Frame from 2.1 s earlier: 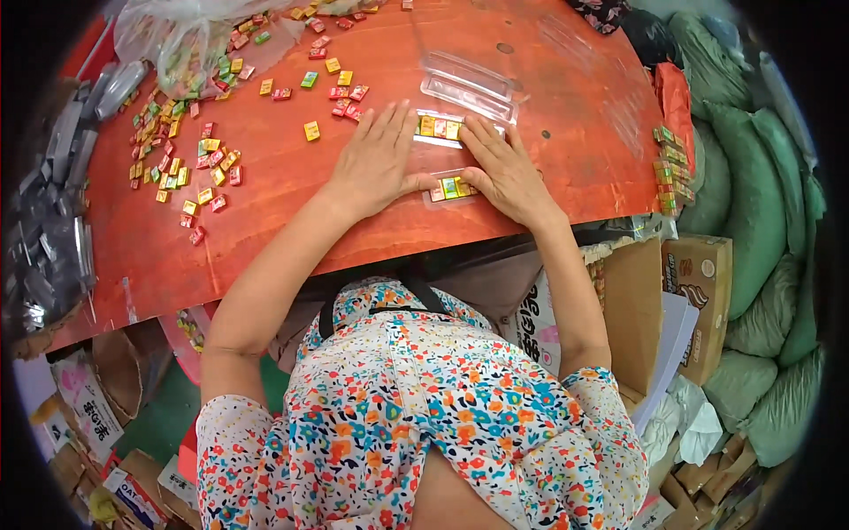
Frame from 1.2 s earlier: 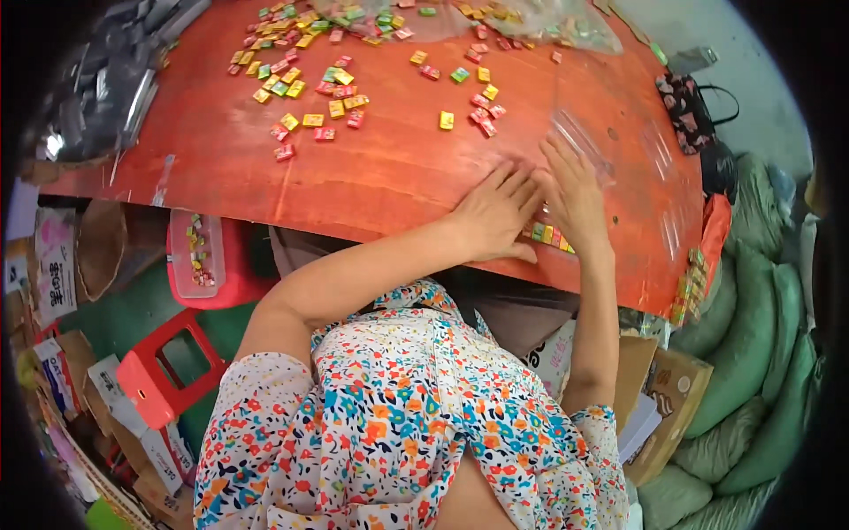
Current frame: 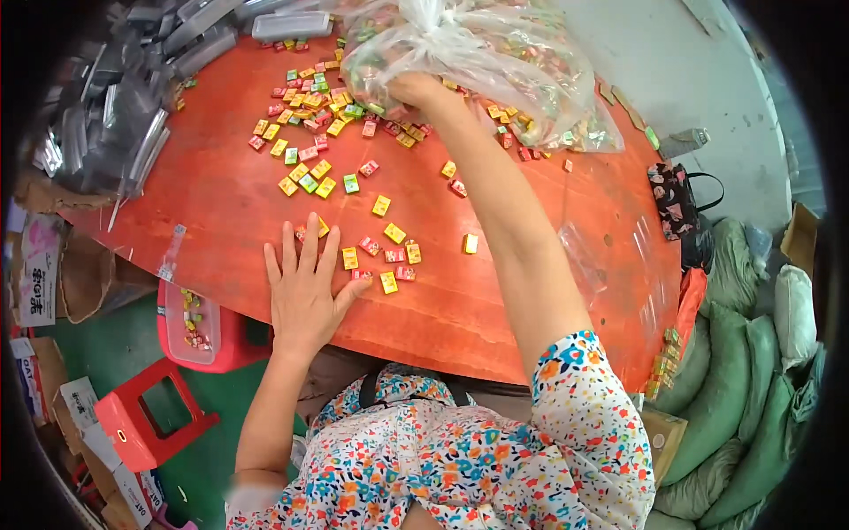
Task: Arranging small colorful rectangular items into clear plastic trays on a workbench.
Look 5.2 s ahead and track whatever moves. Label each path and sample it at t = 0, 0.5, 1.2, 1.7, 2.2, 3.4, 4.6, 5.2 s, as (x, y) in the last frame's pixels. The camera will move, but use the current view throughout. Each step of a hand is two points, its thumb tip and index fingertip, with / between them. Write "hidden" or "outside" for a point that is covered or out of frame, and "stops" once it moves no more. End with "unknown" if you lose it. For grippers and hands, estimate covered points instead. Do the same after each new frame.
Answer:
green wrapped candy: hidden hidden (446, 281) (440, 310) (448, 284) (478, 279) (474, 276) (460, 301)
left hand: (363, 282)/(331, 229) (360, 275)/(327, 224) (395, 275)/(397, 256) (406, 272)/(410, 262) (420, 281)/(435, 261) (435, 290)/(432, 276) (453, 260)/(453, 245) (412, 314)/(410, 299)
right hand: (373, 78)/(376, 71) (416, 182)/(411, 163) (446, 251)/(442, 235) (460, 296)/(457, 281) (470, 283)/(473, 269) (467, 304)/(468, 285) (493, 275)/(493, 258) (472, 301)/(472, 280)

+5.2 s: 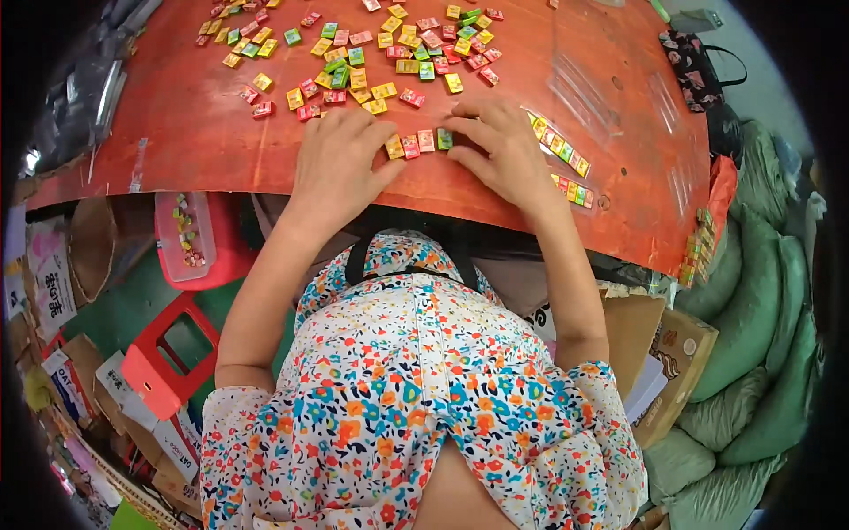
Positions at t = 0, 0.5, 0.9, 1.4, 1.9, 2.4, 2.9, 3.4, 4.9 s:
pink wrapped candy: (426, 140) (426, 140) (426, 140) (426, 140) (426, 140) (423, 140) (532, 128) (588, 112) hidden
red wrapped candy: (410, 146) (410, 146) (410, 146) (410, 146) (410, 146) (408, 146) (507, 125) (575, 103) hidden
green wrapped candy: (444, 138) (444, 140) (444, 140) (444, 140) (444, 140) (437, 139) (525, 128) (583, 119) hidden
yellow wrapped candy: (394, 146) (395, 147) (395, 147) (395, 147) (395, 147) (392, 149) (492, 113) (567, 95) hidden
green wrapped candy: (468, 111) (463, 112) (463, 132) (456, 140) (460, 138) (452, 137) (530, 134) (588, 127) hidden
yellow wrapped candy: hidden hidden (376, 101) (369, 151) (382, 151) hidden hidden hidden hidden
yellow wrapped candy: (454, 83) (454, 83) (454, 83) (454, 83) (459, 84) (468, 136) (546, 134) (602, 137) hidden
left hand: (386, 156)/(381, 138) (372, 109)/(370, 100) (355, 133)/(365, 109) (365, 137)/(361, 125) (387, 166)/(379, 137) (405, 166)/(398, 129) (458, 143)/(458, 118) (559, 101)/(565, 86) (443, 129)/(428, 65)
right hand: (461, 140)/(457, 114) (480, 128)/(471, 103) (472, 140)/(470, 120) (458, 156)/(456, 122) (454, 93)/(453, 69) (469, 151)/(467, 121) (505, 154)/(507, 130) (584, 129)/(593, 115) (530, 88)/(527, 70)

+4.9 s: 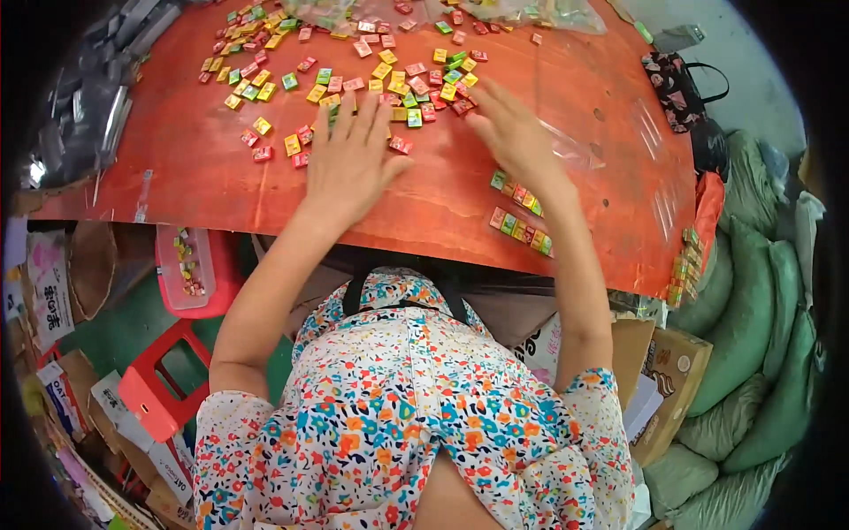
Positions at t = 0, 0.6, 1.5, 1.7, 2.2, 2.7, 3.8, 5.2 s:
red wrapped candy: (399, 144) (399, 144) (401, 197) (408, 193) (408, 193) (408, 193) (406, 193) (562, 145)
yellow wrapped candy: hidden (373, 148) (391, 199) (393, 195) (393, 195) (393, 195) (391, 195) (553, 140)
green wrapped candy: hidden (412, 148) (410, 164) (420, 170) (425, 194) (427, 192) (422, 192) (568, 151)
red wrapped candy: hidden hidden hidden (440, 153) (442, 154) (449, 171) (435, 189) hidden
green wrapped candy: hidden (385, 151) (385, 151) (385, 151) (385, 151) (385, 151) (361, 200) hidden
yellow wrapped candy: hidden (415, 128) (415, 128) (415, 128) (415, 128) (415, 128) (448, 183) hidden
left hand: (429, 172)/(414, 110) (363, 186)/(347, 140) (392, 209)/(389, 185) (395, 202)/(390, 171) (362, 180)/(359, 159) (370, 202)/(363, 178) (366, 210)/(359, 190) (541, 145)/(535, 128)
right hand: (512, 127)/(509, 108) (446, 173)/(441, 145) (433, 171)/(416, 151) (444, 185)/(437, 164) (436, 196)/(422, 176) (455, 169)/(444, 148) (454, 192)/(455, 168) (567, 161)/(571, 142)

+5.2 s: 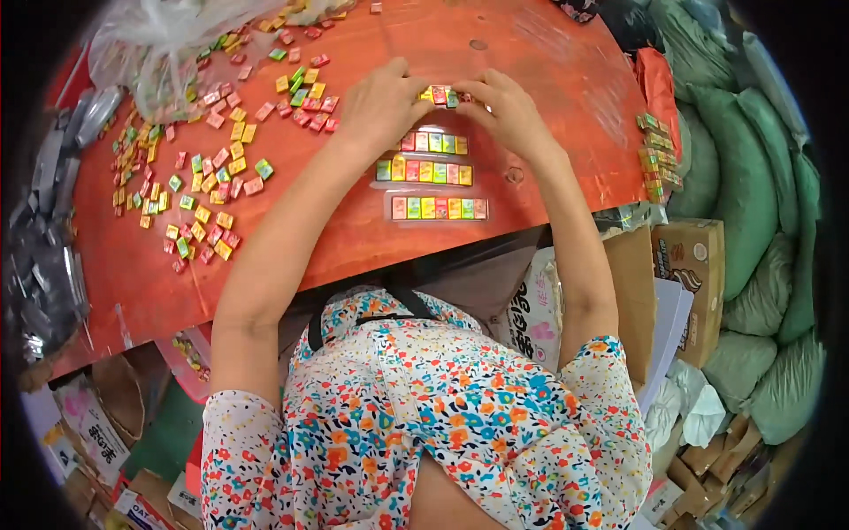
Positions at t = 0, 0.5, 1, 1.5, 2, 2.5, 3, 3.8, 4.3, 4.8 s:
clear plastic tray: (438, 208) (438, 208) (438, 208) (438, 197) (434, 170) (434, 142) (438, 95) (615, 166) (645, 178) (651, 176)
clear plastic tray: (423, 171) (423, 171) (423, 171) (423, 171) (431, 176) (434, 147) (437, 101) (612, 168) (640, 178) (647, 177)
clear plastic tray: (427, 143) (427, 143) (427, 143) (427, 143) (427, 143) (430, 150) (433, 105) (603, 168) (635, 178) (643, 178)
clear plastic tray: (439, 98) (450, 93) (449, 94) (450, 100) (450, 100) (450, 100) (435, 111) (603, 172) (632, 178) (640, 179)
left hand: (425, 106)/(413, 91) (433, 127)/(421, 75) (448, 150)/(439, 80) (387, 182)/(365, 174) (387, 153)/(365, 149) (393, 131)/(370, 125) (409, 95)/(387, 92) (537, 128)/(525, 107) (504, 191)/(507, 170) (451, 181)/(465, 138)
right hand: (462, 107)/(457, 87) (474, 108)/(473, 81) (452, 132)/(453, 86) (488, 177)/(499, 162) (470, 160)/(483, 143) (476, 138)/(485, 124) (486, 107)/(494, 96) (605, 169)/(596, 162) (646, 194)/(638, 193) (622, 157)/(622, 154)

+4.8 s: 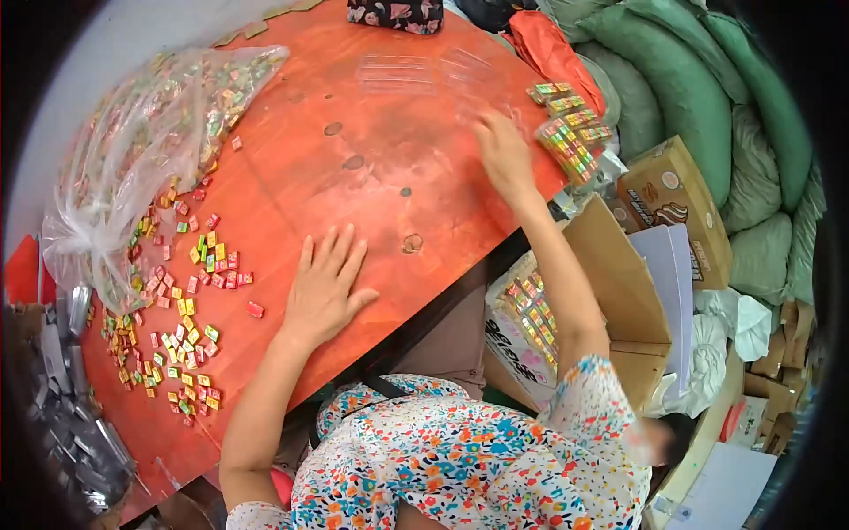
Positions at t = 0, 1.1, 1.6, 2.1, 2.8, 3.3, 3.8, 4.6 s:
set of clear plastic trays: (397, 74) (397, 74) (354, 168) (347, 222) (250, 317) stops
clear plastic tray: hidden hidden (389, 102) (251, 184) (285, 208) stops
pink wrapped candy: hidden hidden hidden hidden (222, 352) (228, 362) (235, 373) (241, 361)
left hand: (360, 279)/(351, 235) (371, 297)/(353, 242) (344, 194)/(313, 154) (389, 261)/(348, 211) (245, 371)/(207, 357) (231, 366)/(225, 361) (240, 375)/(231, 376) (208, 343)/(199, 335)
right hand: (521, 151)/(522, 145) (365, 154)/(364, 147) (395, 115)/(392, 111) (308, 171)/(308, 162) (262, 327)/(239, 314) (256, 348)/(237, 336) (250, 339)/(230, 324) (227, 326)/(208, 326)

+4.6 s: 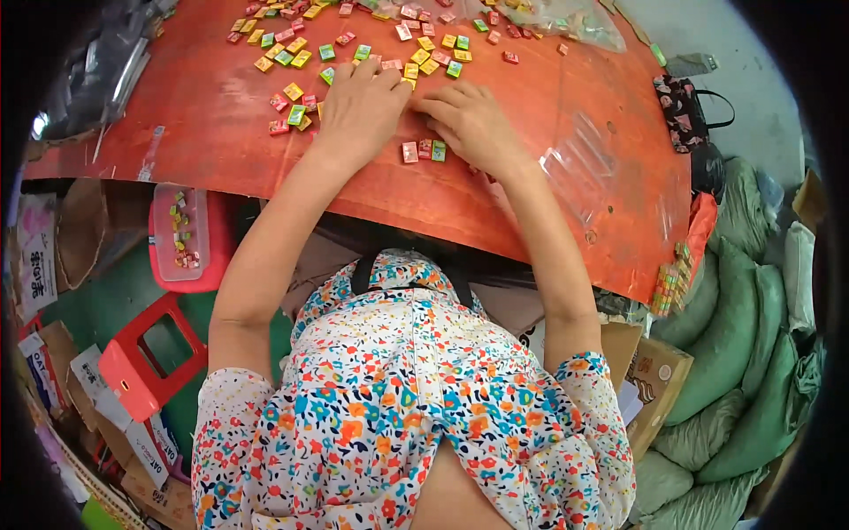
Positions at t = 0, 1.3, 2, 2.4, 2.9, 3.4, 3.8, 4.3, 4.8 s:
set of clear plastic trays: (576, 176) (576, 176) (576, 176) (576, 176) (576, 176) (576, 176) (576, 176) (576, 176) (616, 176)
green wrapped candy: (439, 151) (439, 151) (439, 151) (439, 151) (439, 151) (439, 151) (439, 147) (415, 151) (560, 184)
pink wrapped candy: (410, 152) (410, 152) (410, 152) (410, 152) (410, 152) (410, 152) (411, 148) (392, 155) (550, 171)
red wrapped candy: (424, 148) (424, 148) (424, 148) (424, 148) (424, 148) (424, 148) (425, 147) (405, 152) (555, 177)
green wrapped candy: hidden (395, 153) (400, 157) (402, 150) (402, 150) (402, 150) (398, 149) (385, 157) (551, 169)
pink wrapped candy: hidden hidden (454, 154) (457, 152) (457, 152) (457, 152) (453, 149) (518, 170) (569, 190)
green wrapped candy: (454, 69) (454, 69) (454, 69) (454, 69) (462, 73) (470, 152) (467, 150) (533, 176) (585, 202)
left hand: (395, 105)/(397, 91) (430, 146)/(430, 126) (398, 168)/(392, 149) (406, 149)/(400, 131) (410, 82)/(405, 77) (382, 131)/(377, 132) (382, 155)/(383, 138) (401, 165)/(400, 137) (529, 170)/(530, 154)
right hand: (431, 118)/(417, 97) (459, 142)/(458, 128) (453, 162)/(453, 139) (490, 137)/(493, 117) (452, 79)/(456, 62) (467, 163)/(465, 138) (465, 165)/(463, 137) (446, 163)/(446, 133) (549, 195)/(562, 178)

